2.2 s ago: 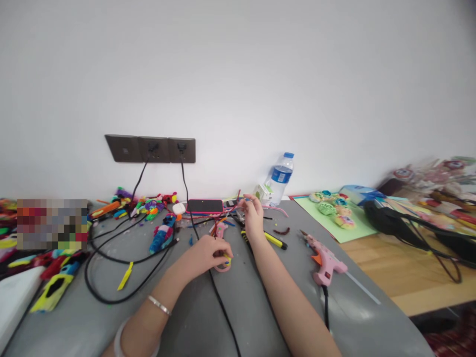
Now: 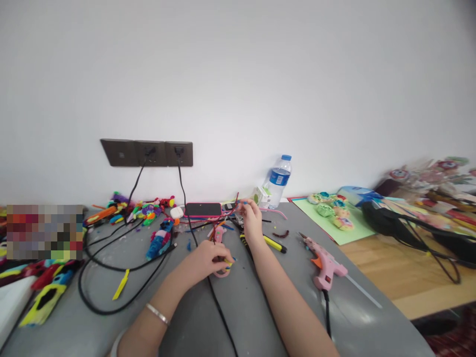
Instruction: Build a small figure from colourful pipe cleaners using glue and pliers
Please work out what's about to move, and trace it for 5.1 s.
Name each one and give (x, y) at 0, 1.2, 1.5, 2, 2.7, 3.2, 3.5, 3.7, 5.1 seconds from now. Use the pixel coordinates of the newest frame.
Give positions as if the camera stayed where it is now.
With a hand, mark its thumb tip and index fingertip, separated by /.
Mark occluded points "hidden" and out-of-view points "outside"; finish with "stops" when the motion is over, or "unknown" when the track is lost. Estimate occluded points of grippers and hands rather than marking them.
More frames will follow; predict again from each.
pink and yellow pipe cleaner piece: (226, 266) (217, 228) (218, 234) (228, 260) (230, 267) (231, 268) (230, 269) (231, 265) (210, 221)
left hand: (231, 263)/(235, 268) (212, 226)/(211, 224) (212, 226)/(215, 230) (228, 248)/(231, 248) (233, 260)/(237, 268) (234, 261)/(238, 270) (234, 262)/(238, 270) (233, 265)/(239, 269) (206, 223)/(201, 224)
right hand: (243, 204)/(241, 203) (236, 204)/(232, 206) (236, 202)/(233, 205) (236, 203)/(233, 205) (235, 203)/(232, 205) (235, 203)/(232, 205) (235, 203)/(232, 206) (235, 203)/(232, 206) (220, 222)/(219, 222)

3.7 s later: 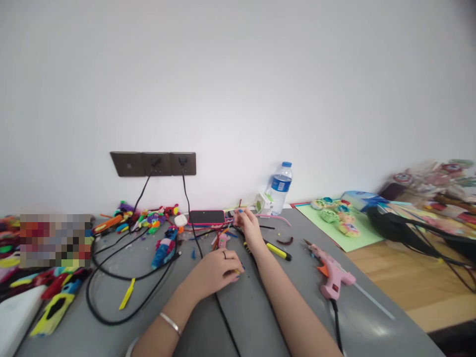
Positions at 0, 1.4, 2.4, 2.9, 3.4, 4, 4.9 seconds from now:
pink and yellow pipe cleaner piece: (236, 273) (214, 228) (226, 245) (220, 239) (216, 233) stops
left hand: (238, 273)/(244, 277) (210, 231)/(205, 231) (225, 246)/(224, 248) (220, 243)/(215, 242) (215, 237)/(211, 237) stops
right hand: (238, 210)/(236, 213) (224, 229)/(223, 229) (225, 235)/(226, 236) (220, 232)/(220, 233) (219, 233)/(218, 232) (218, 232)/(218, 225) (218, 229)/(219, 228)

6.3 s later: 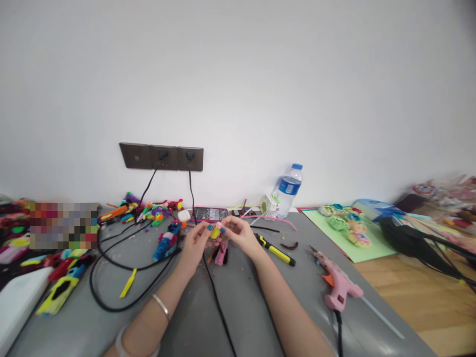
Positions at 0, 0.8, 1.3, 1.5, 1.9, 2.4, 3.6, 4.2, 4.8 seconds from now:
pink and yellow pipe cleaner piece: (217, 230) (211, 228) (209, 227) (209, 227) (205, 225) (204, 224) (217, 233) stops
left hand: (214, 227)/(214, 229) (212, 225)/(207, 224) (210, 224)/(205, 224) (209, 224)/(205, 223) (206, 222)/(202, 220) (203, 220)/(200, 220) (218, 229)/(213, 231) (218, 236)/(220, 228) (217, 235)/(220, 228)
right hand: (220, 228)/(221, 228) (225, 222)/(219, 224) (226, 222)/(222, 223) (226, 224)/(223, 227) (228, 224)/(220, 214) (246, 209)/(238, 206) (220, 232)/(218, 229) (222, 231)/(222, 227) (221, 230)/(220, 222)

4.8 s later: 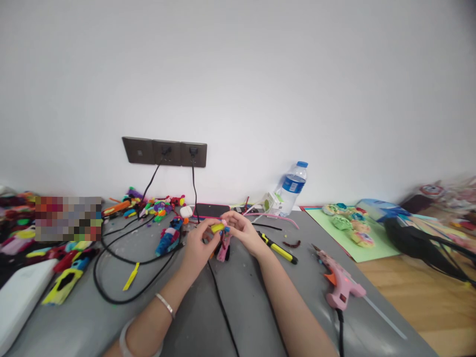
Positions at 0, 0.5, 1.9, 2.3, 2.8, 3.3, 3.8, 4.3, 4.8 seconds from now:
right hand: (224, 227)/(222, 218) (241, 211)/(237, 204) (243, 208)/(242, 212) (236, 212)/(237, 211) (243, 207)/(245, 215) (234, 215)/(236, 212) (222, 224)/(223, 227) stops

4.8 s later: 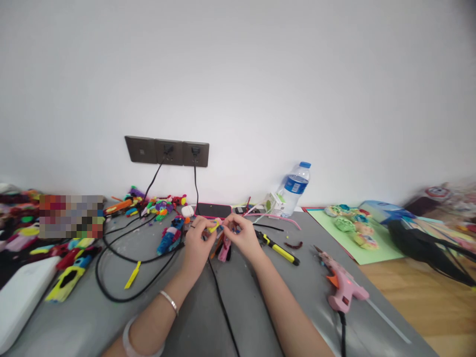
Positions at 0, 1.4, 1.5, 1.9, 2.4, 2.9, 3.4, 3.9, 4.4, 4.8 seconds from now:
right hand: (224, 227)/(224, 229) (224, 226)/(225, 222) (224, 226)/(225, 222) (226, 223)/(225, 221) (223, 226)/(225, 222) (224, 227)/(225, 223) (225, 226)/(225, 224) (225, 224)/(225, 224) (226, 221)/(229, 217) (224, 224)/(222, 226)

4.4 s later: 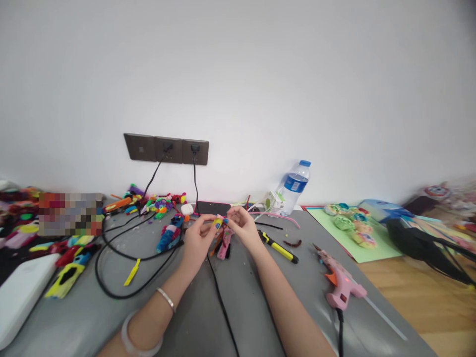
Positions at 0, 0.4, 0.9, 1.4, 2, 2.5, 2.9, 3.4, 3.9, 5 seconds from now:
pink and yellow pipe cleaner piece: (219, 221) (217, 226) (219, 227) (215, 226) (213, 223) (215, 223) (217, 224) (218, 226) (224, 231) (224, 233)
pink hot glue gun: (342, 280) (342, 280) (342, 280) (342, 280) (342, 280) (342, 280) (353, 284) (289, 260) (271, 259) (267, 261)
left hand: (220, 223)/(218, 220) (218, 229)/(220, 225) (220, 232)/(222, 223) (216, 230)/(219, 225) (214, 227)/(216, 222) (214, 227)/(215, 223) (216, 229)/(216, 225) (217, 232)/(219, 227) (221, 235)/(226, 229) (222, 235)/(227, 229)
right hand: (225, 219)/(228, 215) (223, 222)/(221, 224) (225, 223)/(224, 224) (224, 223)/(221, 224) (239, 210)/(236, 205) (342, 274)/(353, 298) (332, 281)/(337, 299) (277, 268)/(262, 259) (257, 269)/(253, 267) (252, 272)/(259, 287)

